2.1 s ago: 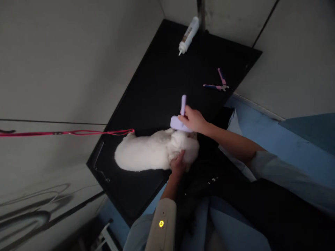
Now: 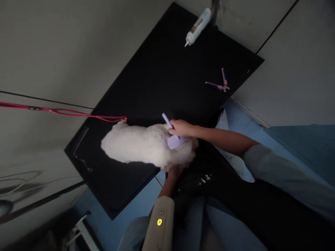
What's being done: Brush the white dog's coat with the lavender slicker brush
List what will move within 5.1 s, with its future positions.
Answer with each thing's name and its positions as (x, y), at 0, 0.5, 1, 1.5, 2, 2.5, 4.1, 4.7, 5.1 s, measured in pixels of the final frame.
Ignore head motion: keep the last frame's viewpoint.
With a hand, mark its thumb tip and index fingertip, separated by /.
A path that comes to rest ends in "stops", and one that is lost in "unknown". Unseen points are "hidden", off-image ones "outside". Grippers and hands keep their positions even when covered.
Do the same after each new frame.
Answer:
lavender slicker brush: (175, 137) (173, 143) (174, 132) (178, 132) (182, 131) (184, 142) (187, 141) (191, 141) (198, 138)
right hand: (170, 127)/(171, 124) (168, 129)/(168, 127) (171, 124)/(172, 121) (172, 130)/(173, 128) (177, 127)/(179, 125) (184, 127)/(186, 128) (189, 129)/(192, 129) (193, 134)/(195, 133) (196, 136)/(197, 134)

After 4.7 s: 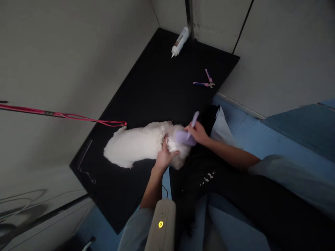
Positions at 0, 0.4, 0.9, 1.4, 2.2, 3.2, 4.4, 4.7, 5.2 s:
lavender slicker brush: (187, 135) (193, 132) (188, 142) (192, 131) (192, 119) (183, 125) (189, 121) (181, 139) (186, 123)
left hand: (178, 151)/(165, 137) (177, 150)/(166, 135) (173, 148)/(168, 136) (177, 145)/(172, 139) (176, 150)/(172, 141) (174, 145)/(168, 139) (174, 153)/(171, 149) (176, 150)/(167, 146) (177, 151)/(175, 153)
right hand: (188, 128)/(190, 128) (190, 129)/(192, 128) (193, 131)/(196, 130) (193, 122)/(195, 123) (188, 116)/(191, 117) (184, 112)/(186, 114) (186, 118)/(188, 118) (182, 125)/(184, 125) (182, 120)/(184, 119)

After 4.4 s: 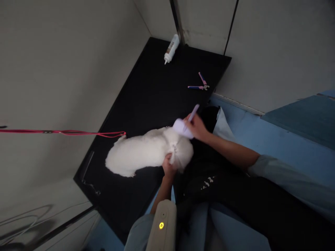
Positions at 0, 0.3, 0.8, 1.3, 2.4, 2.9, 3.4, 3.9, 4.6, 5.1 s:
lavender slicker brush: (185, 125) (179, 144) (182, 128) (183, 129) (179, 136) (177, 143) (177, 129) (179, 129) (178, 125) (184, 126)
left hand: (175, 158)/(171, 155) (176, 156)/(167, 153) (177, 157)/(175, 159) (180, 157)/(176, 155) (179, 158)/(171, 154) (177, 158)/(171, 156) (177, 161)/(176, 159) (179, 160)/(180, 159) (180, 162)/(182, 163) (174, 161)/(176, 161)
right hand: (182, 123)/(185, 123) (179, 131)/(181, 130) (178, 126)/(180, 125) (178, 125)/(180, 126) (176, 125)/(178, 125) (173, 129)/(176, 127) (173, 123)/(175, 123) (173, 126)/(174, 126) (173, 121)/(176, 121) (181, 120)/(183, 122)

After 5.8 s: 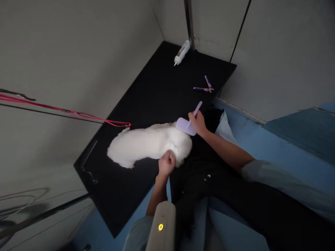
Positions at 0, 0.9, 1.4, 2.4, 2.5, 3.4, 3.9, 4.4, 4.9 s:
lavender slicker brush: (187, 124) (187, 123) (180, 145) (177, 139) (181, 124) (177, 130) (176, 134) (175, 129) (176, 115)
left hand: (171, 155)/(172, 155) (174, 150)/(171, 148) (172, 151)/(168, 149) unknown
right hand: (184, 119)/(186, 121) (184, 119)/(188, 120) (179, 130)/(183, 129) (174, 124)/(179, 123) (176, 121)/(180, 121) (173, 122)/(178, 121) (176, 120)/(179, 116) (172, 125)/(174, 121) (172, 124)/(174, 119)

